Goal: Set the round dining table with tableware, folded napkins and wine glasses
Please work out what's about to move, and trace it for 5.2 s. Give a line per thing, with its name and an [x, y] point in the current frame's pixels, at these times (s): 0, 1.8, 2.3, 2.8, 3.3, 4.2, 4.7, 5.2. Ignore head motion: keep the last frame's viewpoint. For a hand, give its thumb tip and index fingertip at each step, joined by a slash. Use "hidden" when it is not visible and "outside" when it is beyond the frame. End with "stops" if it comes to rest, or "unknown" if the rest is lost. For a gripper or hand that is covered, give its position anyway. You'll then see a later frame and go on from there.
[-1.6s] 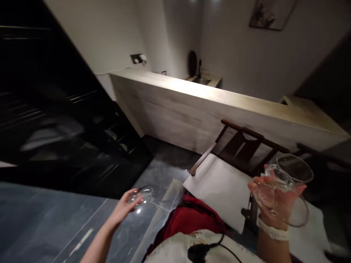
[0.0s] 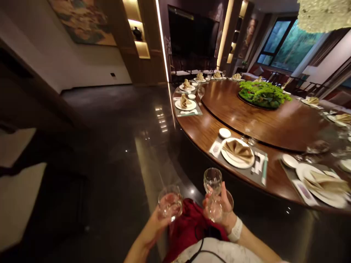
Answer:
clear glass tumbler: [170, 203] [200, 105] stops
clear glass tumbler: [219, 205] [187, 102] [169, 86] [182, 81] [196, 95] stops
clear glass tumbler: [213, 181] [196, 104] [171, 87] [159, 78] [170, 73] [205, 85] hidden hidden
left hand: [172, 217]/[172, 197] [199, 109]/[198, 109] [170, 83]/[175, 89] [159, 77]/[163, 81] [169, 71]/[172, 76] [204, 87]/[203, 86] unknown
right hand: [221, 182]/[210, 189] [198, 104]/[193, 104] [176, 87]/[169, 87] [181, 82]/[185, 84] [195, 96]/[200, 97] unknown

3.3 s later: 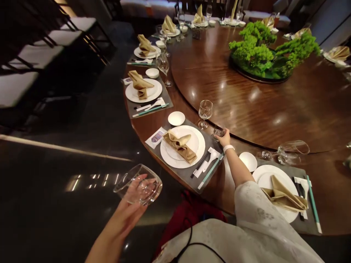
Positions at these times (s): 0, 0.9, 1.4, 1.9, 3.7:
clear glass tumbler: [139, 186] [172, 88] hidden hidden hidden
left hand: [140, 197]/[144, 175] [177, 95]/[170, 91] unknown

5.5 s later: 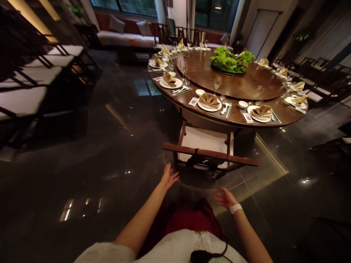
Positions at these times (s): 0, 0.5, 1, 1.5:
wooden armchair with white cushion: [204, 146] [206, 142] [196, 134] [199, 135]
left hand: [169, 161]/[168, 161] [159, 137]/[165, 138] [154, 119]/[156, 121] [157, 118]/[147, 112]
right hand: [222, 181]/[218, 182] [228, 160]/[230, 155] [206, 155]/[208, 152] [228, 183]/[225, 185]

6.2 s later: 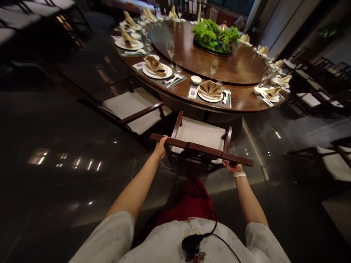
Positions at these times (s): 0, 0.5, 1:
wooden armchair with white cushion: [200, 140] [203, 130] [196, 126]
left hand: [165, 135]/[167, 137] [176, 130]/[176, 134] [106, 148]/[114, 152]

